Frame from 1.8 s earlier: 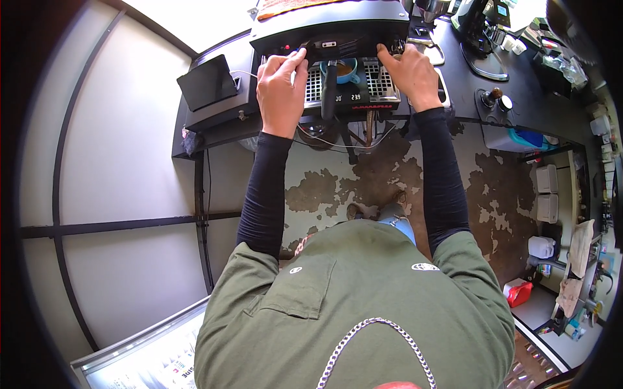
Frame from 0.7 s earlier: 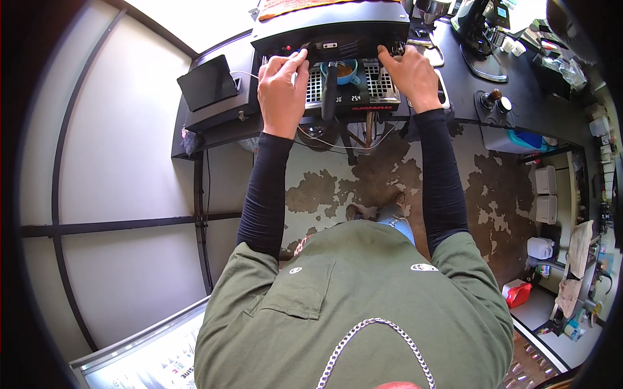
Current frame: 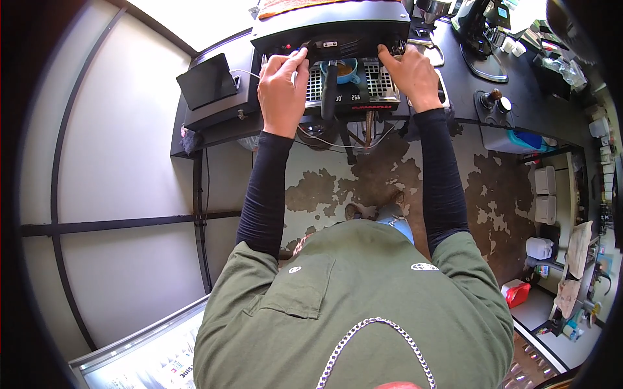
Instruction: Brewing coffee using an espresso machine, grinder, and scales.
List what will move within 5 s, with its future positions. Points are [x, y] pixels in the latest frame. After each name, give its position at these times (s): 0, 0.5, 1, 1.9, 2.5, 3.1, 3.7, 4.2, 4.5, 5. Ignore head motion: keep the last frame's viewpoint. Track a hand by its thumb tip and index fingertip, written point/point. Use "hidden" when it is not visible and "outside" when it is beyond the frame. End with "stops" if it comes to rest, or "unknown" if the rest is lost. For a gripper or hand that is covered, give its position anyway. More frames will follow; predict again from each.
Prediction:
blue coffee cup: [342, 70] [342, 70] [342, 70] [342, 70] [342, 70] [342, 70] [342, 70] [335, 75] [331, 75] [329, 73]
black espresso machine brew paddle: [310, 47] [310, 48] [356, 51] stops
left hand: [305, 63]/[304, 51] [303, 64]/[303, 51] [352, 71]/[355, 55] [344, 162]/[331, 177] [298, 140]/[294, 139] [315, 95]/[308, 85] [333, 97]/[326, 71] [339, 93]/[334, 70] [338, 93]/[335, 70] [339, 90]/[340, 75]
right hand: [380, 50]/[403, 60] [380, 49]/[402, 60] [382, 48]/[405, 61] [378, 56]/[394, 70] [420, 187]/[425, 192] [364, 134]/[372, 133] [364, 131]/[383, 128] [335, 108]/[377, 93] [327, 108]/[381, 96] unknown

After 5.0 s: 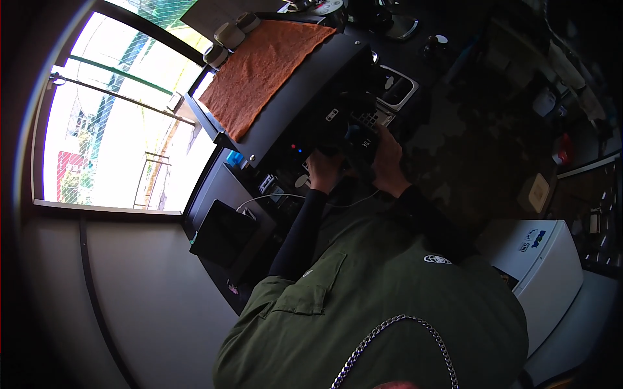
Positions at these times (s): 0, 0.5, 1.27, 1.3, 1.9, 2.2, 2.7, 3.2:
blue coffee cup: [332, 143] [328, 149] [353, 151] [356, 155] [455, 115] [477, 40] [449, 8] [441, 13]
black digital scale: [360, 139] [359, 139] [487, 165] [491, 164] [525, 108] [522, 77] [475, 17] [448, 8]
left hand: [343, 150]/[331, 138] [337, 153]/[330, 149] [366, 162]/[321, 158] [371, 165]/[324, 162] [457, 136]/[416, 123] [481, 66]/[451, 39] [455, 24]/[428, 11] [441, 28]/[420, 21]

